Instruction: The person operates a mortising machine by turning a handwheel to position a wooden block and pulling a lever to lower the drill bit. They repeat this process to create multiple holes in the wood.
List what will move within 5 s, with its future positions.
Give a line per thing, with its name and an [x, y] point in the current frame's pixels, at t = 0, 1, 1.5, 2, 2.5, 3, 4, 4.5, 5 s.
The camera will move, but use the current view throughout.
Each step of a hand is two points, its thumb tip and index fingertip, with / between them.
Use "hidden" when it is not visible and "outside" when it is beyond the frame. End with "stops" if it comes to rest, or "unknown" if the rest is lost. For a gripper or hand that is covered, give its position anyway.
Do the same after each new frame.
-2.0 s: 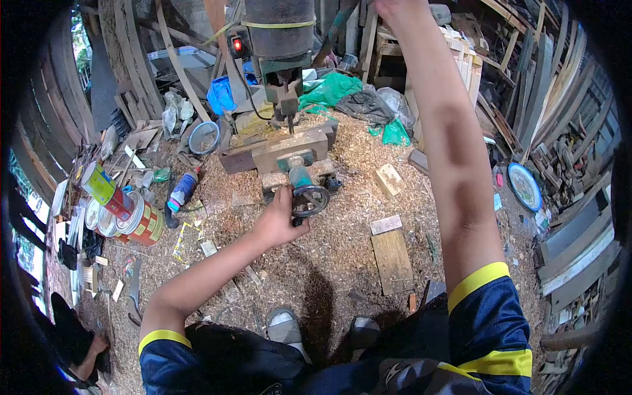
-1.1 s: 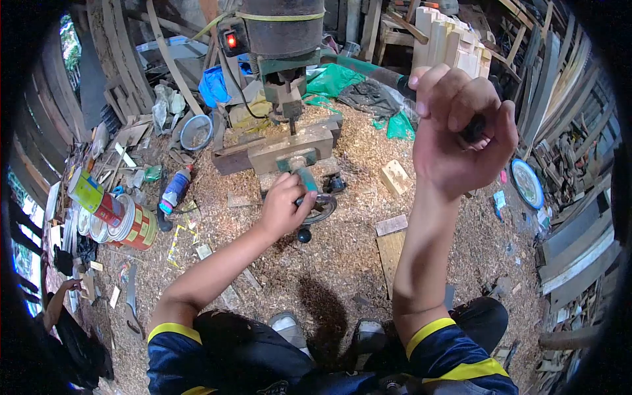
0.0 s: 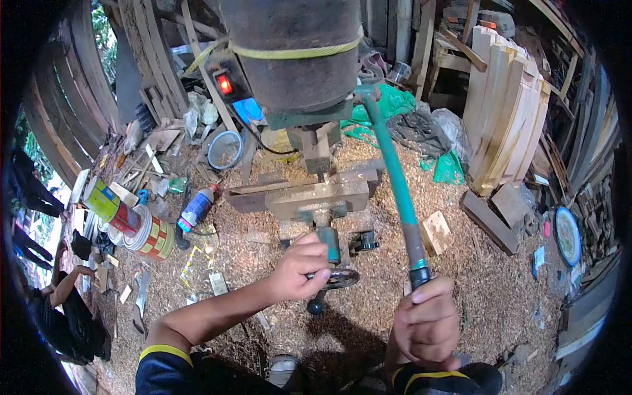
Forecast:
green machine lever with black grip: [403, 197] [398, 205] [391, 200] [379, 187] [412, 234] [611, 140] [566, 42] [583, 151] [503, 234]
left hand: [330, 272]/[318, 274] [321, 277]/[318, 272] [322, 279]/[315, 273] [324, 276]/[319, 271] [331, 300]/[310, 269] [326, 316]/[298, 271] [319, 309]/[299, 270] [319, 309]/[298, 271] [324, 277]/[318, 269]
right hand: [460, 365]/[409, 353] [386, 264]/[386, 285] [388, 240]/[386, 231] [372, 235]/[376, 230] [402, 315]/[429, 252] unknown

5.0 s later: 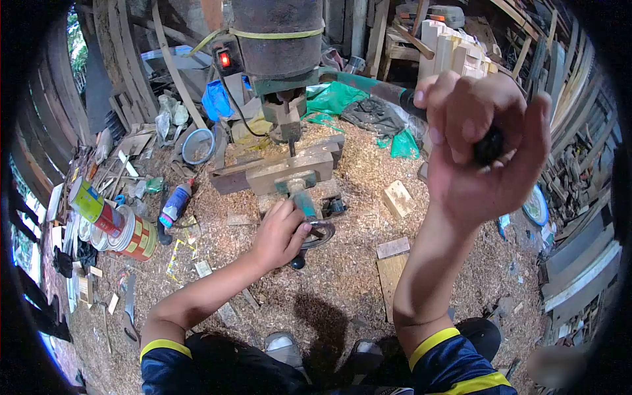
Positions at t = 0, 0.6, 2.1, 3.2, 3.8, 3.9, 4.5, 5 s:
green machine lever with black grip: [385, 91] [355, 141] [342, 161] [391, 115] outside outside outside outside
left hand: [306, 227]/[300, 221] [307, 219]/[299, 226] [304, 223]/[297, 225] [311, 260]/[285, 236] [307, 257]/[274, 233] [305, 257]/[274, 231] [296, 256]/[267, 223] [291, 250]/[276, 235]
right hand: [549, 109]/[477, 127] [492, 264]/[384, 253] [346, 199]/[342, 203] [401, 202]/[396, 198] unknown

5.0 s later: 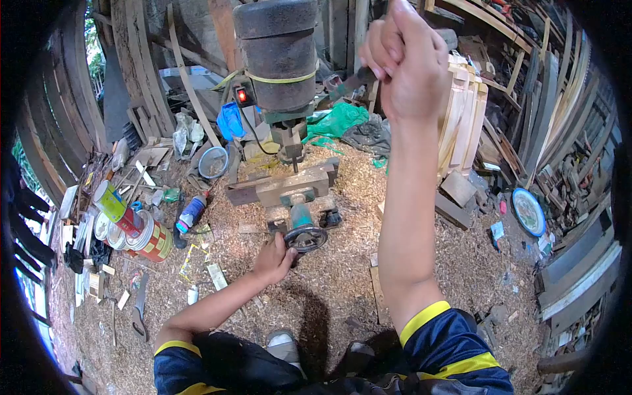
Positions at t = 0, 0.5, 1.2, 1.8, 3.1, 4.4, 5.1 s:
green machine lever with black grip: [353, 83] [348, 135] [338, 156] [341, 161] [339, 161] [352, 68] [331, 74]
left hand: [292, 250]/[280, 238] [303, 225]/[299, 222] [304, 225]/[299, 229] [304, 228]/[298, 230] [303, 230]/[299, 230] [298, 260]/[274, 229] [292, 259]/[279, 236]
right hand: [406, 9]/[398, 62] [440, 166]/[402, 192] [348, 161]/[346, 183] [341, 189]/[353, 210] [347, 211]/[353, 189] outside/[374, 19] outside/[382, 29]

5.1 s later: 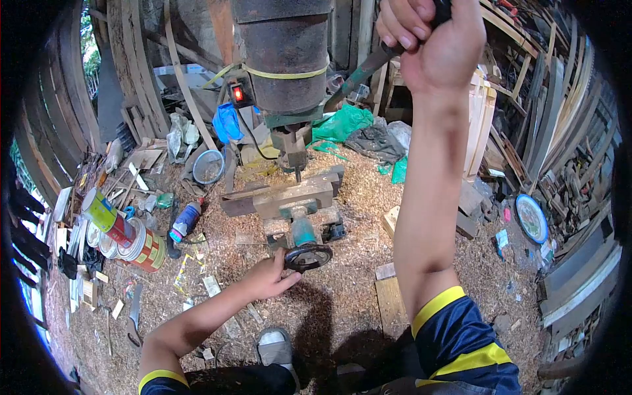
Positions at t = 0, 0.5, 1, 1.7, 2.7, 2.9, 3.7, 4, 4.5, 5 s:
green machine lever with black grip: [361, 73] [379, 145] [373, 152] [367, 177] [375, 60] [374, 61] [366, 62] [367, 62] [375, 132] [359, 178]
left hand: [295, 279]/[280, 253] [309, 246]/[304, 249] [308, 249]/[302, 254] [309, 245]/[301, 251] [300, 284]/[277, 248] [296, 286]/[275, 249] [290, 280]/[283, 252] [290, 281]/[284, 252] [295, 285]/[283, 248] [303, 292]/[287, 253]
right hand: outside/[434, 21] [474, 200]/[429, 209] [456, 236]/[415, 241] [421, 273]/[391, 272] outside outside outside outside [476, 156]/[432, 173] [413, 280]/[383, 275]

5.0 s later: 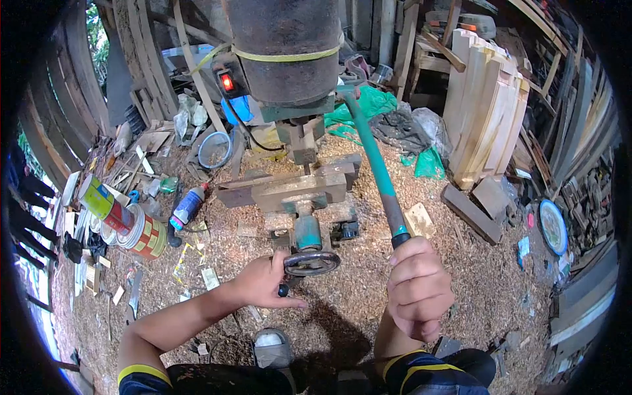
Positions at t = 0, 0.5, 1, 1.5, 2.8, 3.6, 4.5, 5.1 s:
green machine lever with black grip: [381, 176] [397, 183] [468, 84] outside [431, 116] [421, 145] outside outside
left hand: [303, 303]/[288, 256] [294, 293]/[285, 258] [291, 297]/[282, 255] [287, 297]/[272, 245] [287, 272]/[289, 260] [292, 271]/[288, 260] [293, 265]/[282, 262] [289, 271]/[282, 259]
right hand: [441, 334]/[401, 311] [451, 328]/[414, 312] [587, 134]/[517, 212] unknown

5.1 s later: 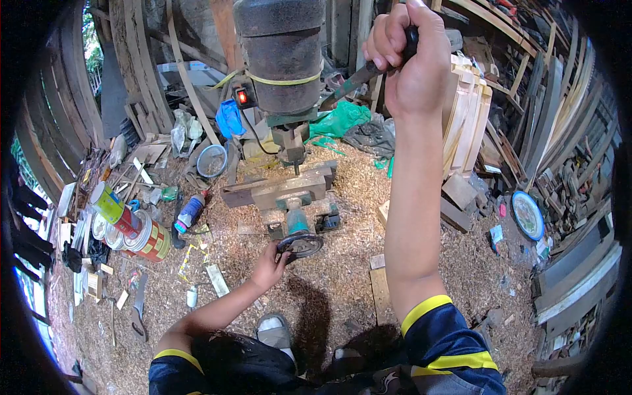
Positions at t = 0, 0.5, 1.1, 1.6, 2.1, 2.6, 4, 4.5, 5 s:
green machine lever with black grip: [355, 80] [355, 125] [360, 173] [355, 167] [356, 101] [369, 88] [356, 123] [355, 160] [358, 150]
left hand: [287, 253]/[281, 244] [287, 248]/[283, 242] [285, 248]/[283, 248] [283, 246]/[281, 247] [285, 248]/[278, 236] [287, 248]/[277, 230] [294, 242]/[290, 232] stops
right hand: [420, 0]/[403, 43] [427, 119]/[403, 154] [407, 270]/[380, 258] [410, 218]/[389, 234] [422, 16]/[406, 60] [417, 22]/[399, 67] [421, 157]/[401, 176] [406, 257]/[378, 250] [415, 191]/[394, 210]

